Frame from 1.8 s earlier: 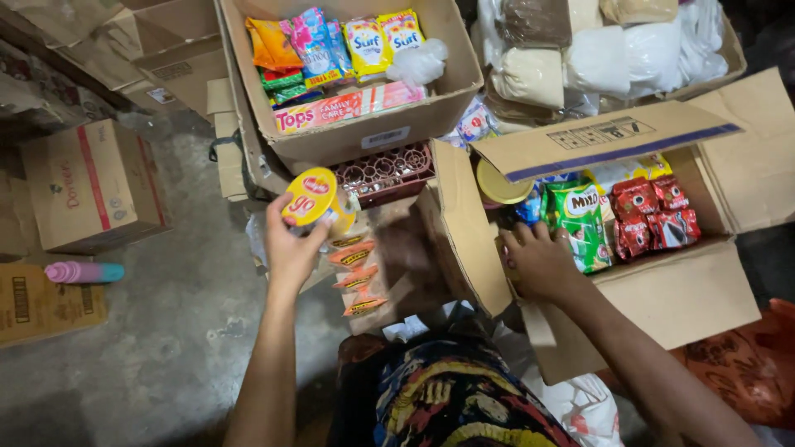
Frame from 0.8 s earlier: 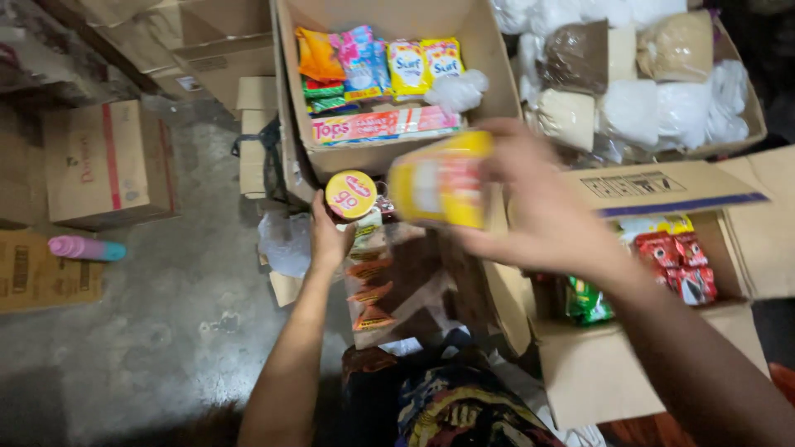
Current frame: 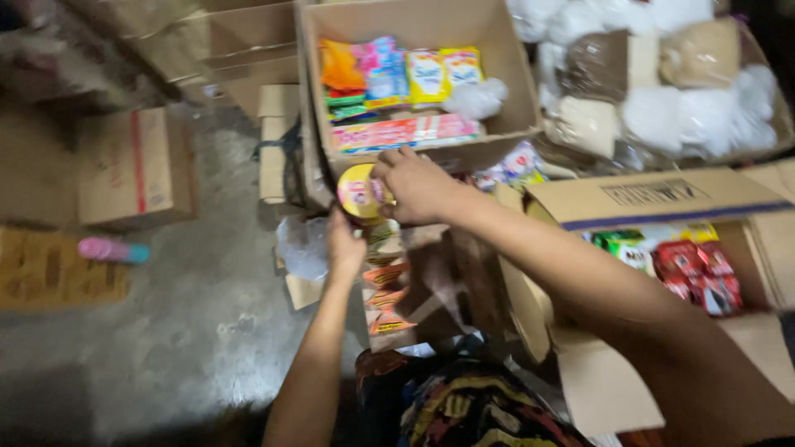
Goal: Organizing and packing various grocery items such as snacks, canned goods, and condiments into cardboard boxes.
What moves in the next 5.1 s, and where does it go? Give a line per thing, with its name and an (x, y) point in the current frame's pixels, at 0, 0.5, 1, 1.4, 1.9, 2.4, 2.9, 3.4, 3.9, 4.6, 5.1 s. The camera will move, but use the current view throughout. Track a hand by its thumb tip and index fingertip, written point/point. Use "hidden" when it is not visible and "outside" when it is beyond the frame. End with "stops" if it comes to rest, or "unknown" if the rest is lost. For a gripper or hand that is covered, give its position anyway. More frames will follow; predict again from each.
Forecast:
yellow Go noodle cup: (365, 217) (388, 202) stops
yellow Go noodle cup: (364, 191) (376, 178) stops
tub with pale yellow lid: (554, 231) (554, 231) (549, 233) (617, 294) (413, 259) (438, 280) (440, 286) (460, 280) (545, 310) (431, 199) (414, 190)
tub with pink lid: hidden hidden hidden hidden (539, 234) (540, 228) (578, 247) (621, 317) (480, 359) (485, 190) (456, 189)
left hand: (369, 227)/(344, 202) (384, 244)/(377, 224) (543, 283)/(545, 271) (581, 320)/(554, 236) (406, 283)/(393, 245) (425, 294)/(420, 269) (426, 299)/(424, 277) (447, 294)/(446, 277) (497, 304)/(500, 286) (432, 214)/(439, 207) (421, 212)/(422, 199)
right hand: (396, 214)/(384, 182) (607, 298)/(601, 287) (575, 240)/(576, 252) (654, 312)/(667, 323) (554, 257)/(547, 269) (536, 249)/(528, 249) (603, 261)/(588, 264) (668, 348)/(613, 305) (518, 367)/(486, 301) (498, 205)/(484, 204) (461, 202)/(453, 205)

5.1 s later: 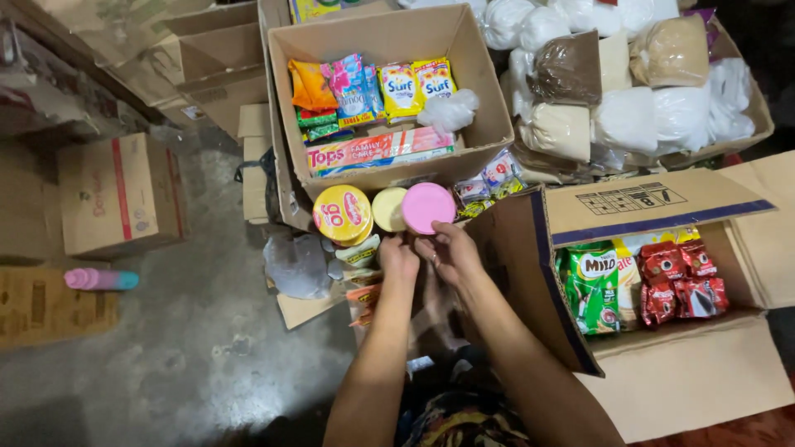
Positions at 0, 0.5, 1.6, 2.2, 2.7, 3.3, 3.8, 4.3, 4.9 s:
tub with pink lid: (429, 209) (402, 196) (409, 184) stops
yellow Krem-Top pouch: (658, 238) (658, 238) (658, 238) (658, 238) (612, 212) (628, 193) (673, 327) (625, 386) (445, 348)
left hand: (400, 231)/(400, 217) (397, 234)/(393, 225) (504, 250)/(505, 224) (587, 323)/(566, 292) (584, 329)/(570, 301) (589, 325)/(578, 301) (590, 294)/(619, 292) (576, 408)/(547, 356) (442, 349)/(442, 312)
right hand: (435, 221)/(428, 225) (423, 210)/(418, 210) (613, 329)/(567, 286) (636, 259)/(623, 246) (607, 213)/(605, 197) (635, 194)/(648, 196) (723, 388)/(703, 346) (695, 409)/(711, 391) (472, 341)/(463, 318)

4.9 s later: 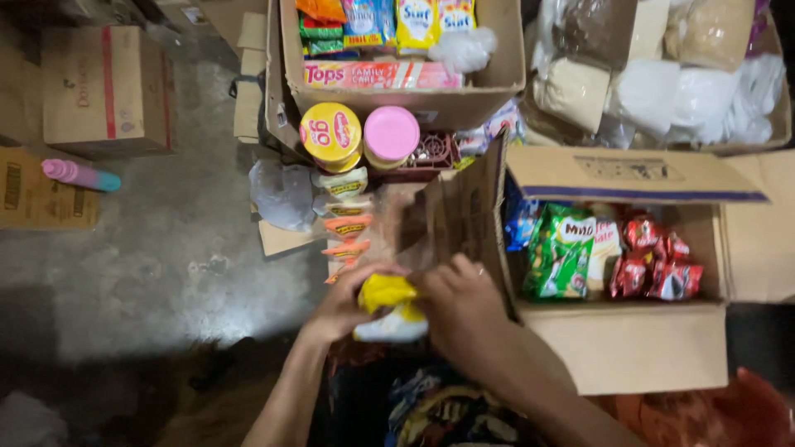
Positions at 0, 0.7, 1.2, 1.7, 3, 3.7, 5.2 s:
yellow Krem-Top pouch: (390, 308) (406, 220) (411, 215) (400, 201) (411, 192) (411, 192) (402, 187)
Coffee-mate pouch: (604, 255) (604, 255) (604, 255) (604, 255) (604, 255) (589, 251) (527, 145)
left hand: (392, 311)/(399, 274) (405, 228)/(406, 207) (392, 211)/(405, 200) (391, 199)/(397, 187) (582, 317)/(585, 309) (598, 313)/(580, 299) (391, 176)/(368, 165)
right hand: (419, 306)/(415, 280) (431, 229)/(425, 217) (432, 223)/(429, 210) (420, 204)/(417, 191) (609, 252)/(607, 237) (585, 211)/(587, 197) (605, 96)/(628, 79)

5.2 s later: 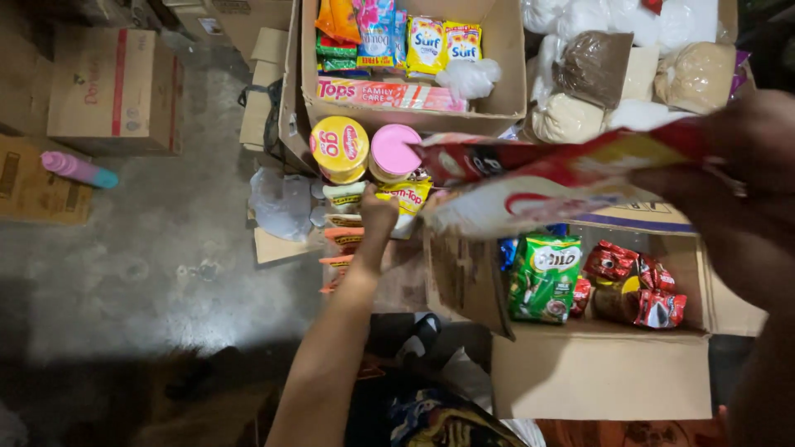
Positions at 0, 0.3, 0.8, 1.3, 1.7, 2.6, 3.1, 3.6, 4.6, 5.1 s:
Coffee-mate pouch: (547, 192) (472, 162) (422, 216) (408, 250) (410, 278) (406, 282) (406, 270) (407, 265) (415, 270) (415, 270)
large red Nescafe pouch: (478, 159) (425, 141) (402, 201) (397, 238) (393, 243) (385, 253) (394, 240) (405, 241) stops
left hand: (394, 193)/(372, 179) (391, 191)/(378, 184) (394, 198)/(389, 196) (405, 290)/(410, 294) (416, 292)/(425, 287) (407, 267)/(417, 266) (395, 271)/(407, 268) (386, 263)/(402, 254) (395, 281)/(405, 281) (421, 335)/(421, 328)
right hand: (629, 160)/(650, 147) (541, 148)/(552, 138) (461, 202)/(447, 189) (417, 247)/(405, 243) (422, 279)/(410, 278) (408, 266)/(404, 262) (416, 237)/(420, 237) (414, 229)/(415, 203) (581, 303)/(592, 277) (548, 296)/(554, 276)

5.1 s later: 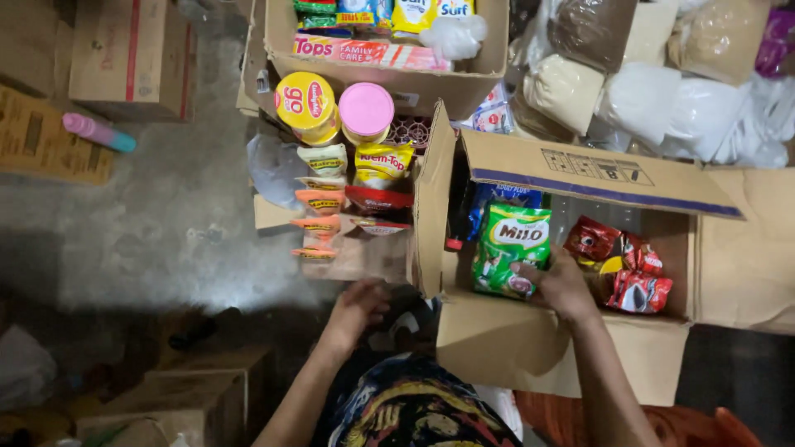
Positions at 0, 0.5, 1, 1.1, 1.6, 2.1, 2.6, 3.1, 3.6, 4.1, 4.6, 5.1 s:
green Milo pouch: (512, 251) (559, 291) (494, 369) (482, 370) (430, 354) (343, 326) (337, 304) (337, 292) (364, 295) (341, 293) (362, 308) (368, 301)
blue milk powder pouch: (493, 205) (493, 205) (493, 205) (493, 205) (493, 205) (505, 212) (508, 227) (503, 223) (525, 272) (362, 307) (303, 330) (352, 257)
left hand: (380, 297)/(384, 291) (514, 363)/(485, 289) (476, 398)/(460, 315) (470, 402)/(455, 320) (409, 365)/(401, 307) (289, 308)/(316, 278) (305, 285)/(314, 266) (339, 304)/(329, 272) (366, 297)/(366, 278) (357, 314)/(359, 304) (356, 327)/(360, 317) (364, 321)/(368, 313)
right hand: (513, 266)/(525, 248) (563, 312)/(566, 287) (535, 383)/(507, 306) (511, 367)/(495, 307) (512, 268)/(516, 245) (510, 237)/(518, 247) (524, 265)/(536, 264) (507, 179)/(509, 164) (557, 280)/(563, 268) (414, 330)/(411, 312) (337, 362)/(327, 340) (371, 275)/(368, 268)

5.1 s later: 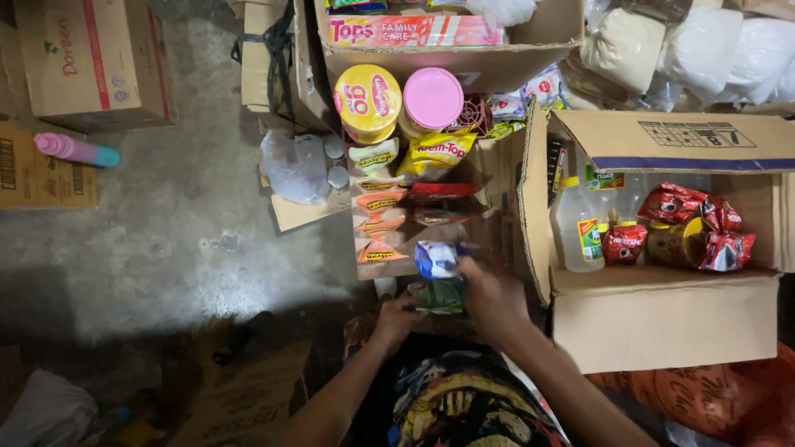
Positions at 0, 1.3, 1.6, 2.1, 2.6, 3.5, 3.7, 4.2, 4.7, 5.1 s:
green Milo pouch: (439, 296) (435, 257) stops
blue milk powder pouch: (439, 260) (445, 233) stops
small red Nescafe packet: (727, 251) (727, 251) (727, 251) (727, 251) (710, 254) (663, 316) (625, 353) (408, 241) (460, 169) (435, 172)
bunch of red Nescafe packets: (688, 209) (688, 209) (688, 209) (688, 209) (688, 209) (655, 202) (658, 200) (658, 301) (465, 268) (469, 189)
left hand: (426, 313)/(427, 304) (430, 278)/(417, 253) (438, 296)/(436, 285) (445, 284)/(450, 276) (667, 320)/(681, 310) (653, 331)/(637, 297) (614, 359)/(603, 328) (409, 249)/(402, 226) (450, 170)/(453, 142) (423, 172)/(417, 151)
right hand: (464, 277)/(458, 269) (466, 341)/(465, 317) (525, 383)/(524, 380) (680, 277)/(691, 262) (687, 269)/(718, 233) (648, 218)/(679, 190) (649, 218)/(678, 195) (701, 322)/(661, 286) (465, 285)/(463, 261) (465, 218)/(464, 194)

